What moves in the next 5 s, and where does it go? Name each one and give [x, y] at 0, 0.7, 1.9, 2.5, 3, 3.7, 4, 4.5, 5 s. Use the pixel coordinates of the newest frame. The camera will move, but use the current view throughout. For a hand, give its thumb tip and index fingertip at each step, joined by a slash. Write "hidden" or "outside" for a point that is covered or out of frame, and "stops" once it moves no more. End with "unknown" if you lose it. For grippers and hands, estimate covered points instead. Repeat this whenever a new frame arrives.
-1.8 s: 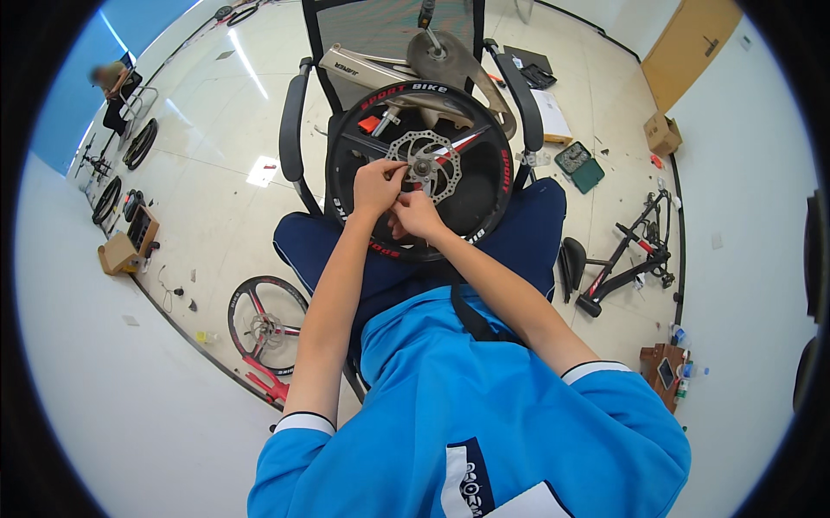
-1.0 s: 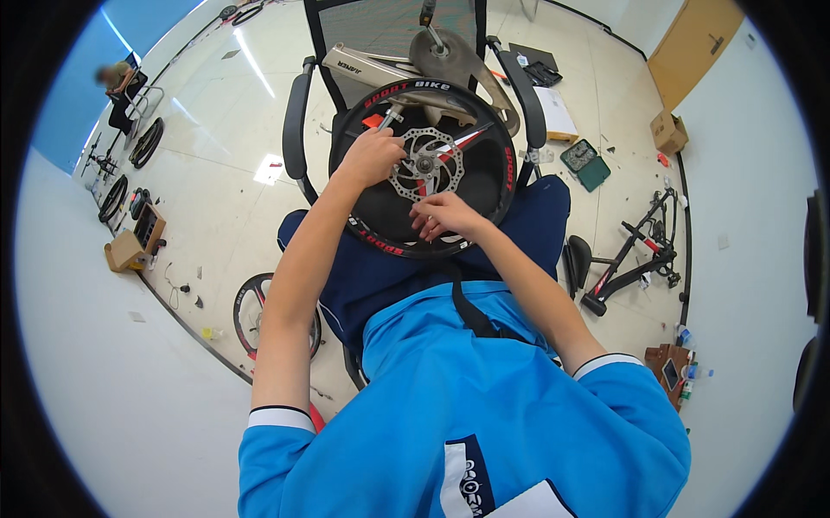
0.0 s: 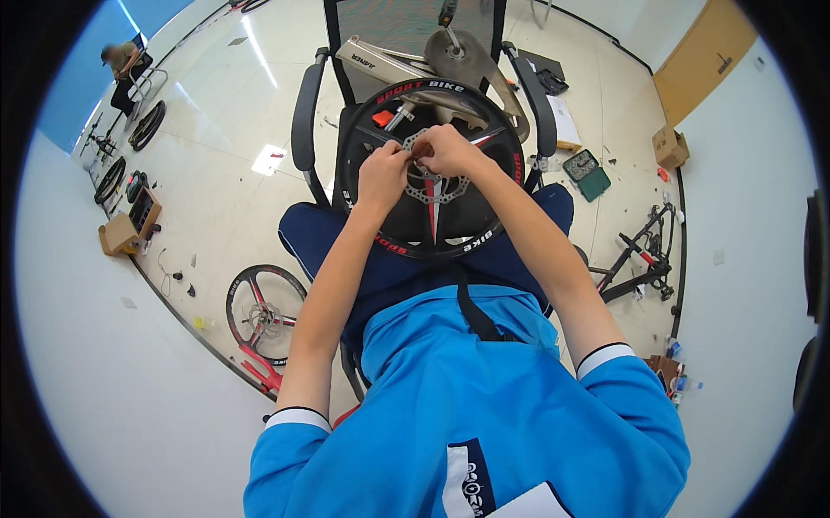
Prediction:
small metal hex key: [410, 153] [391, 149] [394, 166] [397, 152] [406, 145] [400, 152] [412, 125] [413, 134] [405, 150]
left hand: [407, 160]/[408, 154] [379, 140]/[387, 146] [377, 162]/[385, 166] [381, 142]/[389, 150] [391, 125]/[392, 130] [382, 138]/[391, 142] [392, 107]/[398, 111] [400, 117]/[407, 124] [387, 140]/[396, 143]
right hand: [423, 159]/[415, 154] [422, 158]/[420, 151] [424, 163]/[418, 160] [421, 164]/[420, 160] [419, 159]/[421, 155] [421, 166]/[419, 164] [430, 136]/[431, 131] [433, 150]/[433, 144] [430, 156]/[428, 151]

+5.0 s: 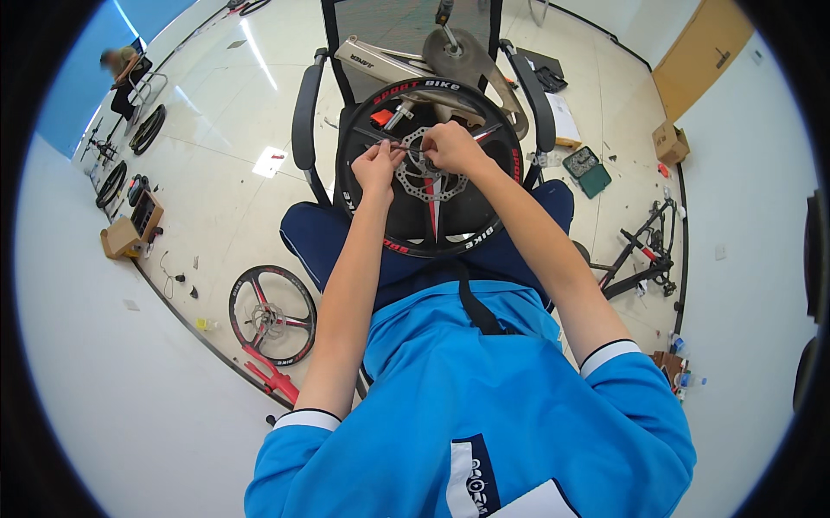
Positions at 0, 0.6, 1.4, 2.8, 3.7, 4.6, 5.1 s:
small metal hex key: [405, 149] [434, 143] [457, 149] [436, 141] hidden [477, 154] [458, 135]
left hand: [386, 139]/[395, 142] [434, 110]/[432, 111] [444, 122]/[445, 118] [425, 115]/[426, 113] [462, 126]/[466, 119] [474, 160]/[478, 155] [441, 148]/[440, 140]
right hand: [430, 154]/[427, 149] [441, 158]/[448, 153] [464, 162]/[464, 160] [441, 151]/[442, 147] [444, 158]/[449, 158] [482, 158]/[474, 154] [469, 117]/[469, 125]

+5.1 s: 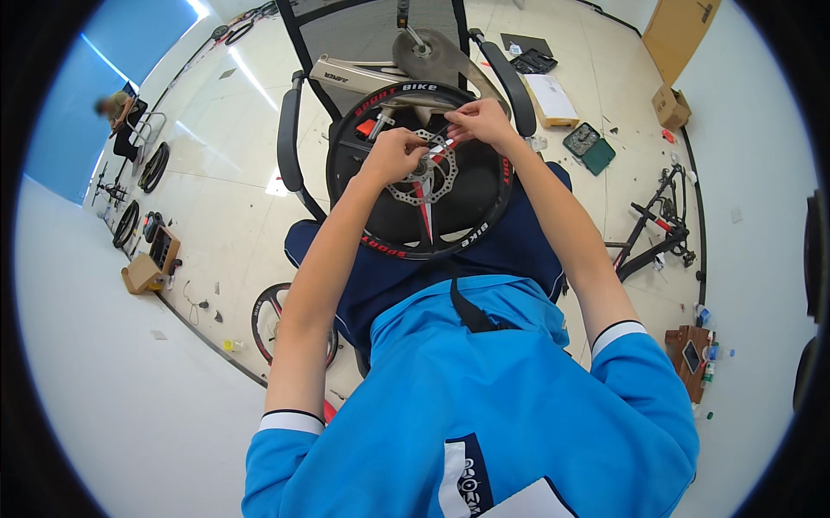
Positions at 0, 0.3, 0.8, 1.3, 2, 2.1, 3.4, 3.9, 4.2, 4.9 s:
small metal hex key: [438, 133] [438, 136] [433, 136] [432, 137] [438, 140] [439, 140] [444, 157] [446, 155] [442, 148] [429, 210]
left hand: [424, 149]/[422, 142] [428, 152]/[427, 148] [421, 154]/[420, 151] [422, 153]/[421, 152] [426, 155]/[425, 152] [428, 155]/[426, 151] [429, 168]/[428, 162] [432, 170]/[431, 165] [432, 169]/[429, 166] [424, 169]/[430, 168]
right hand: [445, 114]/[448, 122] [437, 111]/[443, 119] [434, 114]/[439, 124] [434, 113]/[436, 121] [440, 115]/[443, 118] [438, 116]/[446, 115] [455, 160]/[461, 157] [456, 161]/[462, 155] [445, 146]/[451, 130] [435, 219]/[441, 224]

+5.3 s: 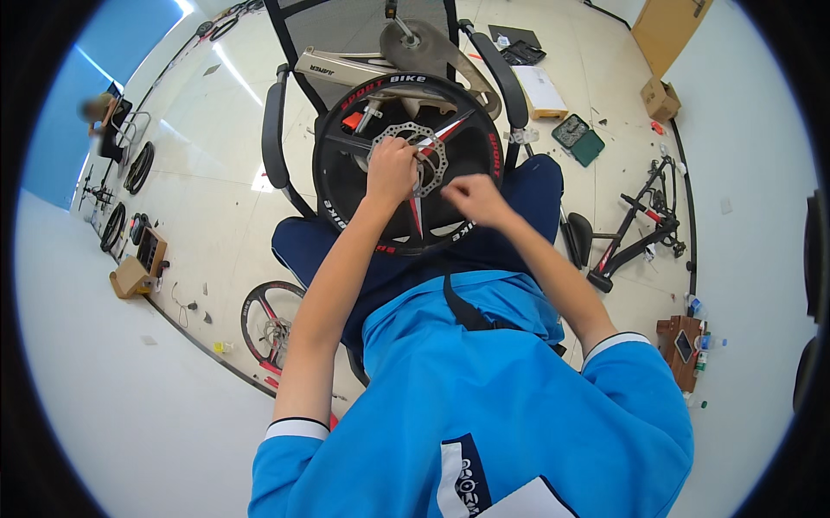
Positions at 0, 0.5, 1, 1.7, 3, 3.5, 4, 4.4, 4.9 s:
small metal hex key: [425, 177] [424, 138] [423, 134] [423, 138] [429, 147] [429, 149] [426, 148] [439, 127] hidden
left hand: [415, 158]/[418, 155] [418, 163]/[414, 162] [418, 160]/[413, 159] [421, 158]/[413, 154] [418, 160]/[413, 161] [421, 162]/[416, 161] [416, 162]/[415, 155] [386, 189]/[387, 185] [392, 195]/[393, 190]
right hand: [445, 192]/[448, 194] [432, 119]/[432, 115] [428, 118]/[427, 112] [414, 131]/[418, 121] [434, 148]/[429, 115] [432, 150]/[447, 128] [431, 126]/[429, 122] [439, 108]/[432, 107] [454, 154]/[458, 153]

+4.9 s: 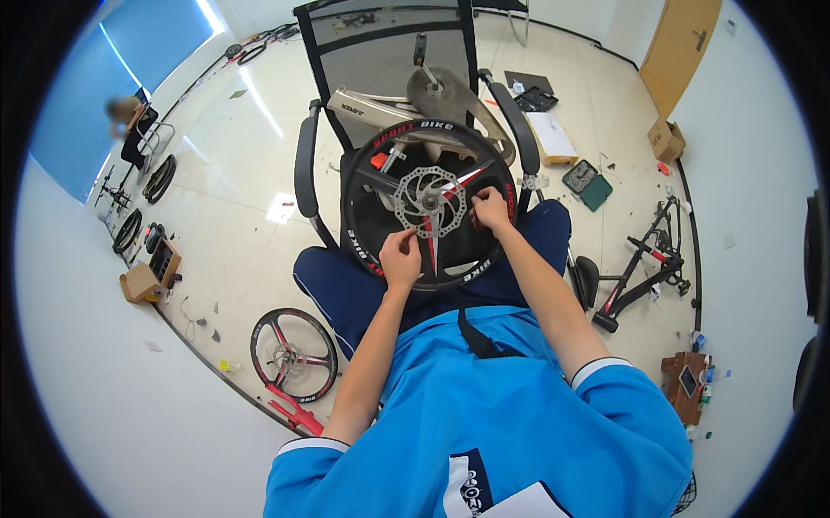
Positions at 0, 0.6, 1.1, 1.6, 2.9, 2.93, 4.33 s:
black three-spoke bike wheel with brake disc: [429, 201] [429, 200] [416, 104] [405, 123] [435, 185] stops
left hand: [413, 235]/[414, 230] [399, 175]/[394, 194] [386, 65]/[380, 97] [450, 106]/[421, 102] [433, 143]/[418, 133] [424, 131]/[405, 121] [382, 90]/[370, 115]
right hand: [471, 199]/[475, 198] [446, 167]/[449, 182] [467, 74]/[443, 98] [452, 151]/[417, 161] [440, 81]/[447, 98] [438, 81]/[445, 97] [428, 75]/[434, 88]

